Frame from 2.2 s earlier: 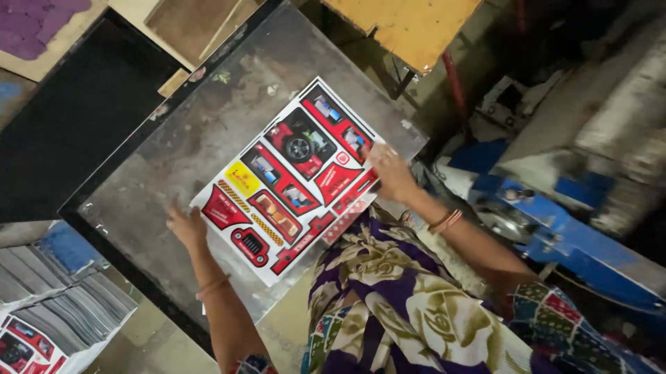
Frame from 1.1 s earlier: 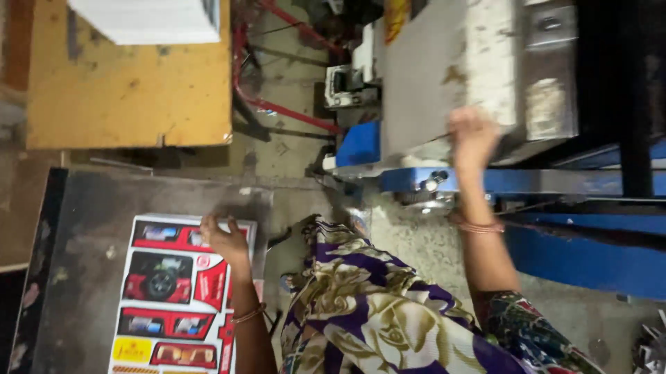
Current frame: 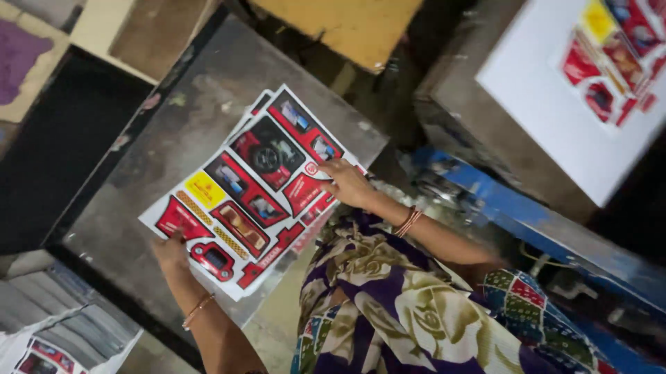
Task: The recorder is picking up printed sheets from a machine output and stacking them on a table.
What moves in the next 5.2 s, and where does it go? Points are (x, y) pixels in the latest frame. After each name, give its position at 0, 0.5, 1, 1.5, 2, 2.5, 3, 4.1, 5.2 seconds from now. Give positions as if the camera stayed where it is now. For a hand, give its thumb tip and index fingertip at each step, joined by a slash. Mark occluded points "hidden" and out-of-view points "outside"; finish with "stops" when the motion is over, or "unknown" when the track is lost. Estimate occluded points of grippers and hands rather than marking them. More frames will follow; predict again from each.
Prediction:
red car sticker sheet: (253, 191) (273, 196) (277, 174) (277, 174) (277, 174) hidden hidden hidden hidden
red car sticker sheet: hidden hidden hidden hidden (469, 59) (255, 195) (270, 194) (275, 198) (275, 198)
red car sticker sheet: hidden hidden hidden hidden hidden hidden hidden outside (587, 205)
left hand: (183, 225)/(173, 216) (198, 211)/(198, 203) (243, 166)/(227, 157) (362, 123)/(357, 110) (377, 120)/(378, 115) (192, 231)/(190, 231) (200, 211)/(198, 203) (384, 130)/(387, 114) (552, 199)/(546, 184)
right hand: (326, 186)/(320, 167) (375, 176)/(370, 143) (395, 170)/(395, 153) outside (392, 136)/(412, 101) (327, 200)/(323, 174) (364, 177)/(366, 142) outside (665, 225)/outside

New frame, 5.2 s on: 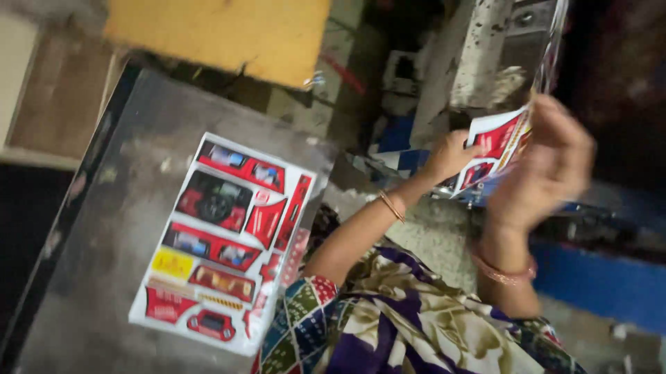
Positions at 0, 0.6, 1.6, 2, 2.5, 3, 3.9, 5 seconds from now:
red car sticker sheet: (499, 143) (201, 231) (194, 237) (194, 237) hidden hidden hidden hidden
red car sticker sheet: hidden hidden (442, 31) (208, 215) (189, 260) (213, 254) (216, 237) hidden
red car sticker sheet: hidden hidden hidden hidden hidden hidden (534, 16) (217, 265)
left hand: (472, 148)/(465, 136) (119, 300)/(115, 302) (332, 140)/(333, 132) (160, 264)/(152, 264) (138, 300)/(109, 307) (135, 290)/(129, 293) (330, 149)/(327, 138) (143, 307)/(129, 304)
right hand: (537, 141)/(545, 115) (630, 134)/(623, 113) (372, 118)/(386, 86) (279, 208)/(269, 193) (296, 224)/(265, 180) (308, 200)/(302, 174) (502, 40)/(513, 40) (319, 213)/(293, 179)

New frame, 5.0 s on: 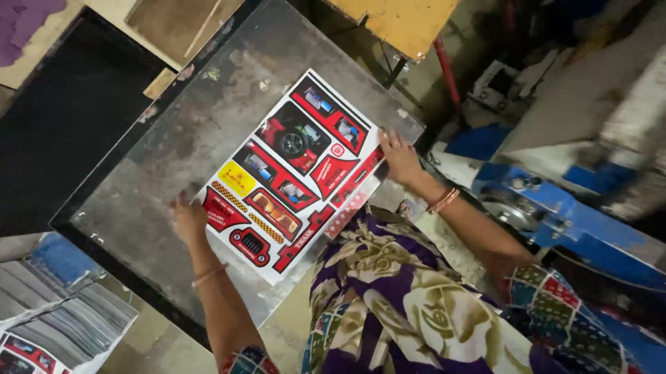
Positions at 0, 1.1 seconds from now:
left hand: (191, 196)/(179, 188) (392, 122)/(392, 106)
right hand: (387, 171)/(378, 129) outside

